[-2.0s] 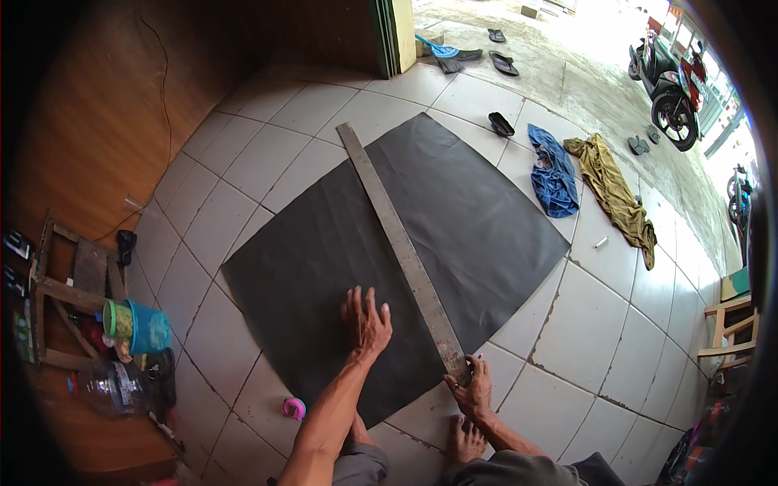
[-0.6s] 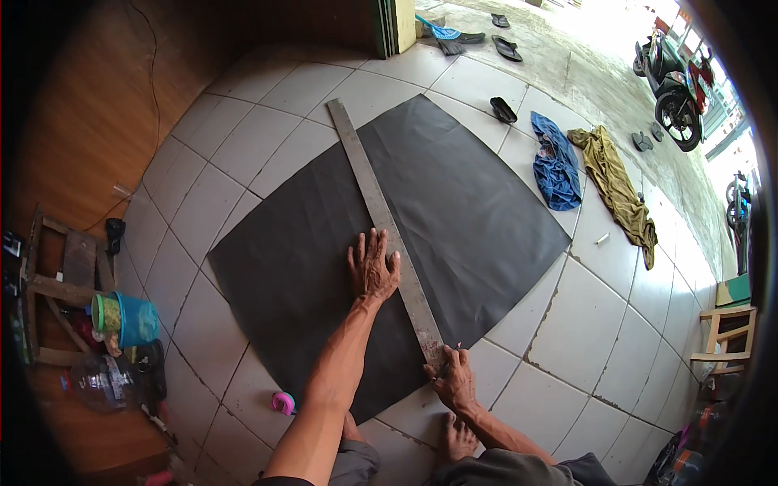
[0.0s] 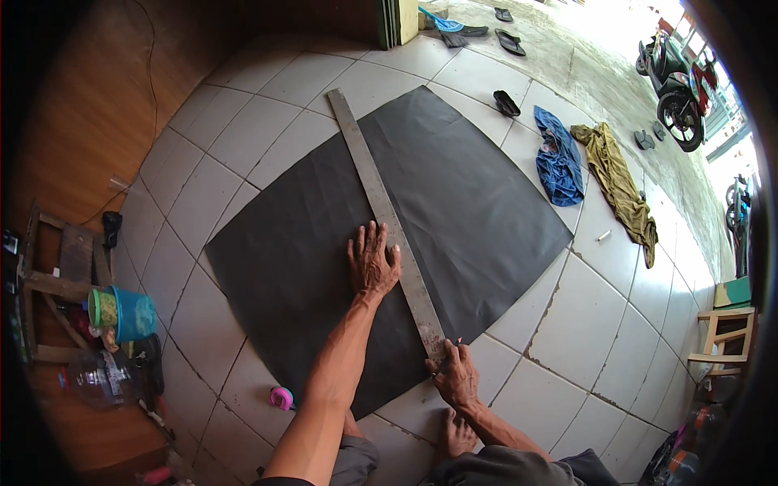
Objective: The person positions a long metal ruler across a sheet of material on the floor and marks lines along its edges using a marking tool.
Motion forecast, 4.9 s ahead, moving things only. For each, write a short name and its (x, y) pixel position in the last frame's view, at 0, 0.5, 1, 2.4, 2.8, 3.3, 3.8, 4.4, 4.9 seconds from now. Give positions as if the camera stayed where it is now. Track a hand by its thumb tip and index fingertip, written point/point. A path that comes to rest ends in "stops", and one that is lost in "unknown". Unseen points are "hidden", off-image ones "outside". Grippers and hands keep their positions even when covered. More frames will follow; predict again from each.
thin marking tool: (459, 343) (461, 342) (461, 342) (463, 340) (465, 341) (466, 341) (465, 341) (449, 340) (441, 344)
right hand: (427, 366)/(448, 342) (431, 365)/(450, 340) (430, 363)/(449, 338) (435, 363)/(452, 339) (439, 362)/(453, 338) (440, 363)/(455, 339) (442, 363)/(454, 338) (454, 364)/(450, 342) (451, 369)/(445, 343)

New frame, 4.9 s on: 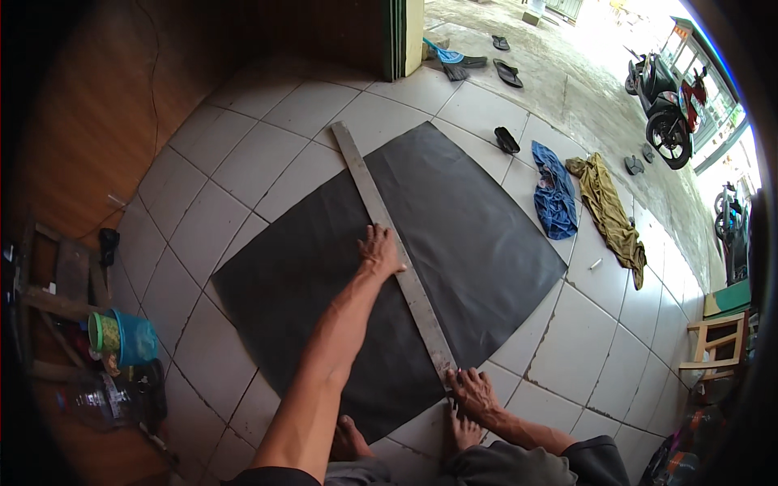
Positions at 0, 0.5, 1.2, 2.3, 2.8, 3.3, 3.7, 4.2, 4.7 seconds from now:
long metal ruler: (394, 245) (388, 237) (388, 237) (388, 237) (388, 237) (388, 237) (388, 237) (399, 242) (430, 239)
thin marking tool: (449, 371) hidden hidden hidden hidden (375, 177) (467, 387) (471, 368) (489, 347)
left hand: (404, 269)/(387, 229) (400, 271)/(375, 217) (399, 269)/(373, 213) (398, 269)/(372, 213) (401, 269)/(373, 215) (404, 272)/(376, 216) (399, 265)/(372, 214) (417, 251)/(392, 238) (406, 284)/(388, 267)
right hand: (459, 393)/(453, 369) (401, 238)/(405, 228) (417, 287)/(419, 279) (415, 281)/(412, 268) (414, 274)/(424, 273) (374, 181)/(378, 180) (466, 396)/(466, 385) (456, 393)/(466, 372) (468, 373)/(483, 351)

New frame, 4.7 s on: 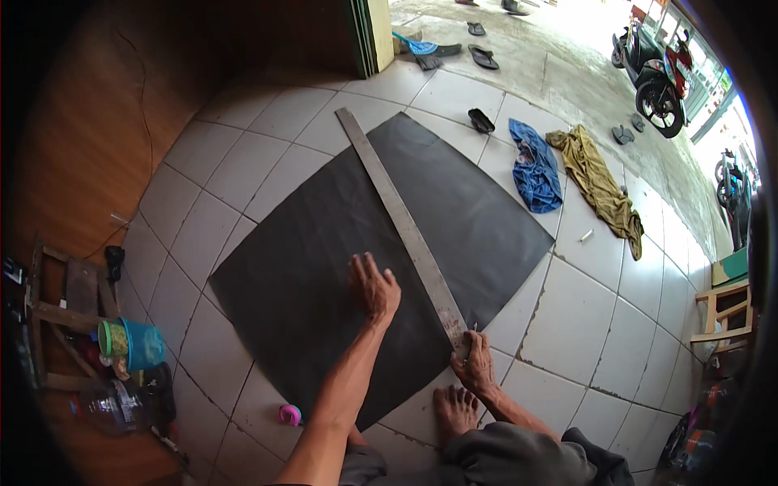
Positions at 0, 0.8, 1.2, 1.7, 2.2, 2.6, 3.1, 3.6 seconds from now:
long metal ruler: (404, 225) (386, 231) stops
thin marking tool: (474, 329) (455, 336) (450, 342) (453, 343) stops
left hand: (385, 271)/(367, 256) (395, 276)/(383, 254) (397, 278)/(386, 255) stops
right hand: (455, 357)/(468, 333) (439, 367)/(448, 339) (437, 371)/(443, 344) (439, 370)/(447, 346) (444, 367)/(452, 342) stops

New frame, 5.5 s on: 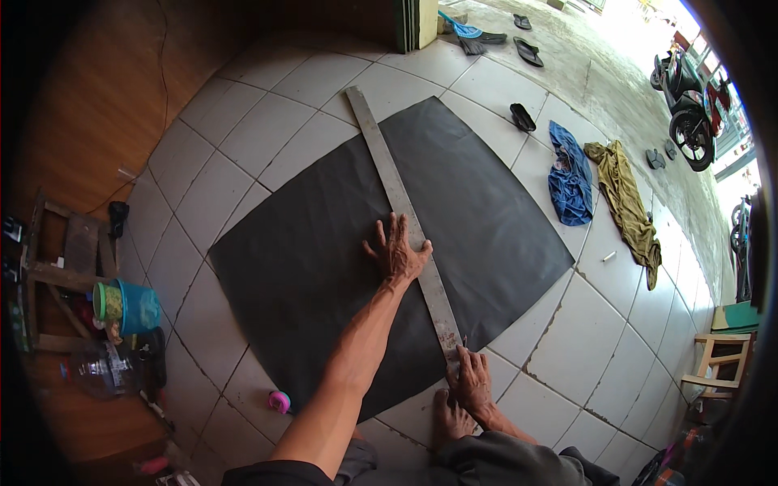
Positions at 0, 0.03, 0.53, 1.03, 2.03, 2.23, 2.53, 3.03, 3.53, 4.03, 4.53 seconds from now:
thin marking tool: (466, 344) (465, 344) (463, 326) (404, 190) (381, 127) (399, 167) (430, 245) (382, 123) (466, 348) (401, 167) (395, 157)
left hand: (425, 243)/(403, 215) (425, 243)/(402, 216) (412, 247)/(402, 214) (414, 257)/(393, 195) unknown
right hand: (451, 371)/(460, 347) (451, 371)/(460, 347) (459, 349)/(462, 326) (411, 203)/(410, 189) (383, 131)/(384, 131) (402, 178)/(406, 177) (433, 243)/(434, 241) (383, 128)/(385, 131) (467, 361)/(463, 345) (397, 176)/(408, 181) (393, 161)/(402, 164)

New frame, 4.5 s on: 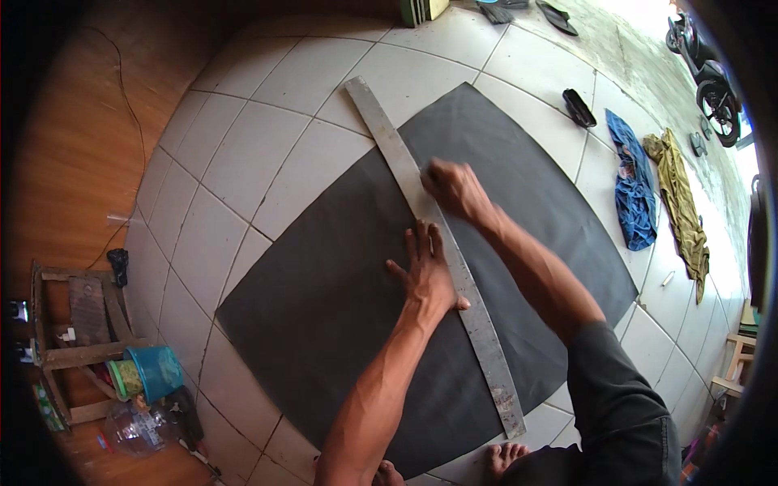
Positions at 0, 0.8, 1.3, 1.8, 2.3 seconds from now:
thin marking tool: (425, 174) (434, 181) (441, 199) (513, 402) hidden
right hand: (424, 181)/(436, 183) (430, 187)/(444, 190) (440, 207)/(450, 209) (509, 407)/(521, 404) (493, 385)/(512, 369)

